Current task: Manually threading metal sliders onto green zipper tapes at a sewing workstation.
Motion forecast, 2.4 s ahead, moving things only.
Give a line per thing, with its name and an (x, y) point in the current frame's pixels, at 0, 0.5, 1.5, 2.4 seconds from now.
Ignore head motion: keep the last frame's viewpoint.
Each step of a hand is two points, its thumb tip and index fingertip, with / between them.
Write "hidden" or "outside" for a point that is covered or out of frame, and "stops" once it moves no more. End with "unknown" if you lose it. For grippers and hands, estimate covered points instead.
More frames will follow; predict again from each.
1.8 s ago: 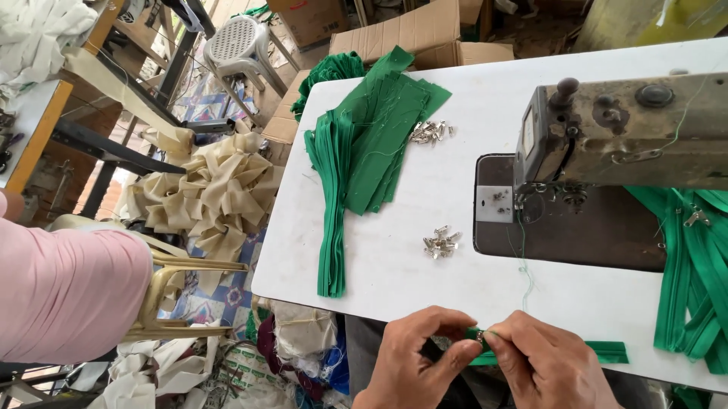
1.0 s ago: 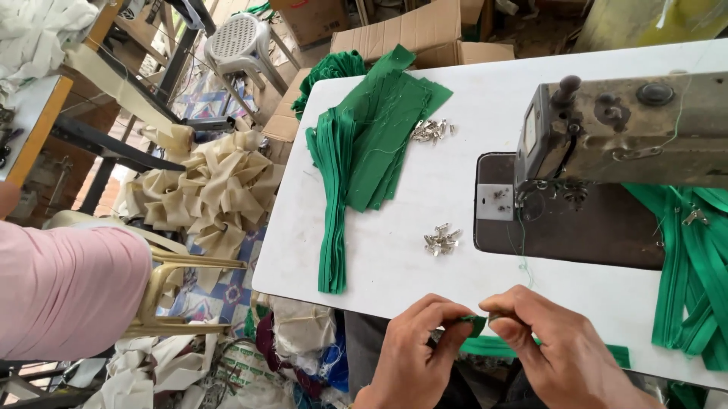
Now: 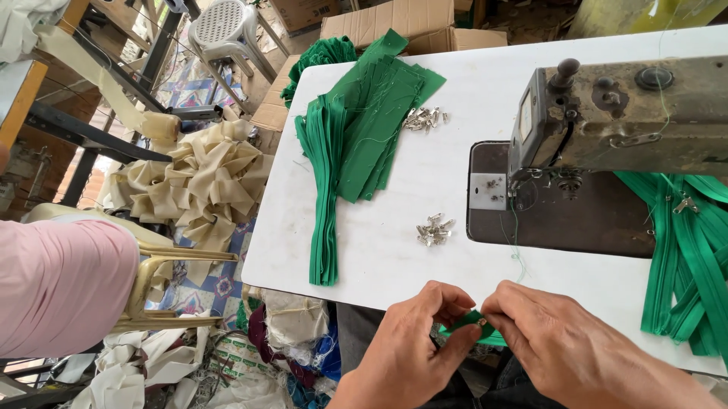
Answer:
green zipper tape: (480, 332) (473, 310) (471, 321) (495, 331)
metal zipper slider: (482, 323) (478, 310) (483, 315) (490, 342)
left hand: (479, 331)/(467, 309) (476, 319)/(460, 327) (481, 322)/(472, 333) (484, 342)/(477, 359)
right hand: (489, 327)/(486, 322) (487, 318)/(484, 311) (495, 330)/(479, 313) (511, 305)/(517, 329)

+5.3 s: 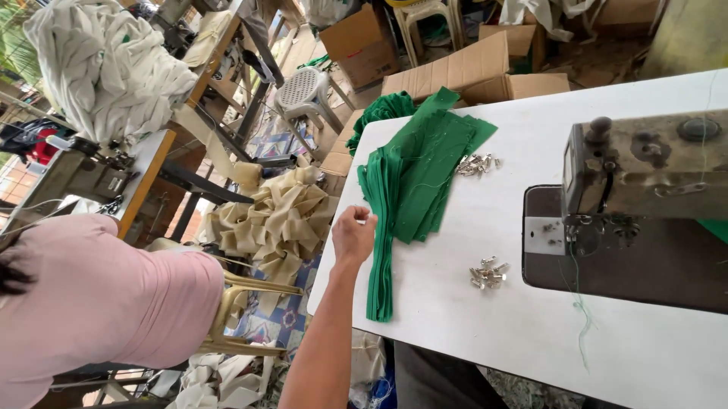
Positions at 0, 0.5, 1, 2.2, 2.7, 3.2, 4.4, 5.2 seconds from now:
green zipper tape: hidden hidden (376, 229) (461, 386) (489, 391) (469, 385) (495, 364) (486, 366)
left hand: (374, 218)/(369, 219) (382, 197)/(369, 198) (369, 195)/(365, 192) outside (490, 389)/(497, 382) (468, 381)/(476, 377) (506, 360)/(503, 364) (505, 360)/(504, 363)

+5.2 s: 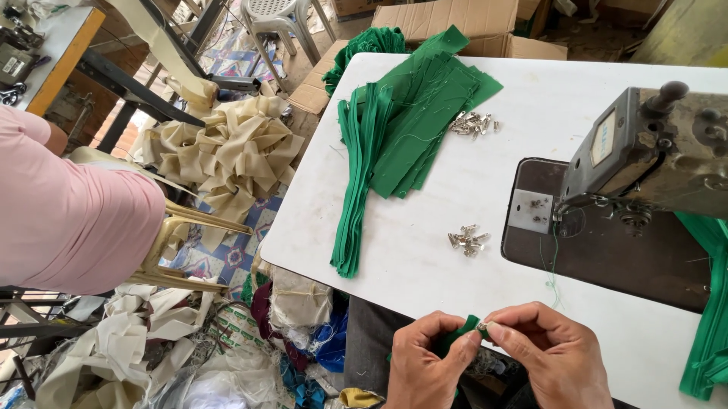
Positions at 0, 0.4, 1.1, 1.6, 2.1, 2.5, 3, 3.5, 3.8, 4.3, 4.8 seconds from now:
green zipper tape: (458, 334) (472, 343) (447, 353) (445, 356) (438, 355) (437, 357) (437, 353) (444, 360) (452, 356) (469, 346) (459, 347)
metal zipper slider: (482, 327) (481, 328) (485, 345) (476, 351) (474, 356) (474, 357) (482, 356) (488, 363) (486, 345) (479, 338) (481, 339)
left hand: (480, 330)/(477, 333) (475, 328)/(475, 323) (467, 345)/(467, 338) (463, 353)/(469, 343) (463, 352)/(464, 348) (466, 350)/(464, 352) (478, 345)/(479, 349) (483, 346)/(487, 347) (481, 338)/(484, 339) (474, 333)/(479, 336) (477, 337)/(478, 333)
right hand: (491, 326)/(490, 325) (495, 332)/(493, 327) (503, 352)/(488, 341) (495, 361)/(478, 349) (490, 365)/(476, 353) (493, 369)/(475, 352) (505, 381)/(483, 350) (506, 388)/(488, 358) (495, 374)/(479, 351) (490, 351)/(496, 334) (490, 349)/(485, 342)

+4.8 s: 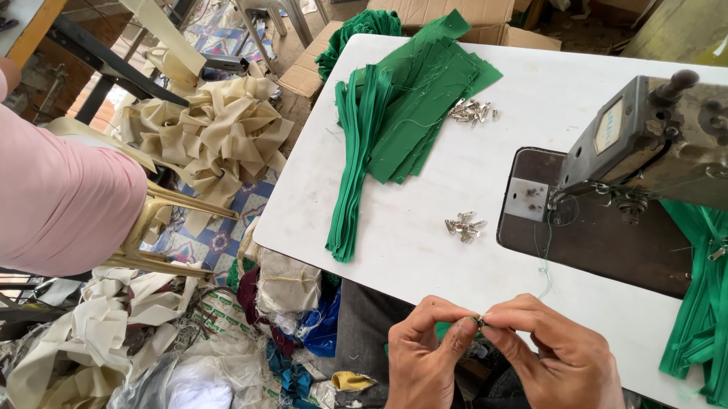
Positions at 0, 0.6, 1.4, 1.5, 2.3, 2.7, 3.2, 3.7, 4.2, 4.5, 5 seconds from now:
green zipper tape: (457, 329) (453, 332) (470, 325) (470, 325) (476, 323) (484, 320) (482, 326) (491, 324) (489, 327) (491, 330) (489, 334)
metal zipper slider: (479, 322) (477, 324) (492, 315) (492, 314) (490, 324) (493, 332) (504, 320) (501, 320) (497, 327) (500, 330) (494, 332)
left hand: (475, 319)/(476, 316) (472, 319)/(473, 326) (485, 322)/(487, 304) (485, 324)/(480, 300) (485, 318)/(466, 315) (486, 315)/(461, 315) (498, 321)/(472, 306) (491, 319)/(466, 313) (493, 328)/(464, 310) (493, 328)/(465, 314) (489, 332)/(460, 321)
right hand: (488, 331)/(483, 324) (489, 328)/(480, 329) (500, 322)/(498, 322) (499, 322)/(498, 321) (497, 324)/(493, 323) (503, 326)/(501, 326) (512, 326)/(512, 318) (508, 326)/(506, 317) (507, 333)/(506, 319) (508, 337)/(499, 322) (501, 342)/(494, 319)

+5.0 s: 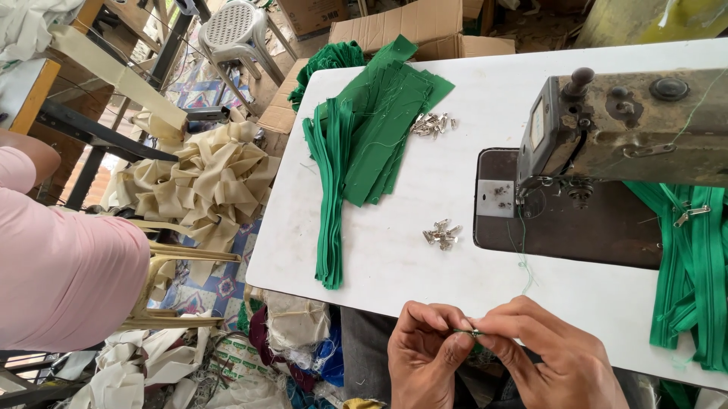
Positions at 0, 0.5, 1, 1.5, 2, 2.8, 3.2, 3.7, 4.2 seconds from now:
green zipper tape: (470, 335) (470, 339) (465, 340) (463, 345) (474, 349) (450, 350) (435, 349) (436, 350) (442, 342)
left hand: (467, 333)/(442, 328) (468, 336)/(442, 335) (467, 336)/(444, 341) (466, 334)/(445, 337) (471, 340)/(450, 335) (461, 342)/(445, 317) (454, 342)/(443, 317) (459, 341)/(434, 314) (461, 335)/(427, 333)
right hand: (482, 342)/(472, 321) (484, 338)/(480, 336) (480, 331)/(479, 342) (470, 338)/(475, 345) (492, 338)/(496, 352) (488, 346)/(486, 348) (481, 350)/(476, 343) stops

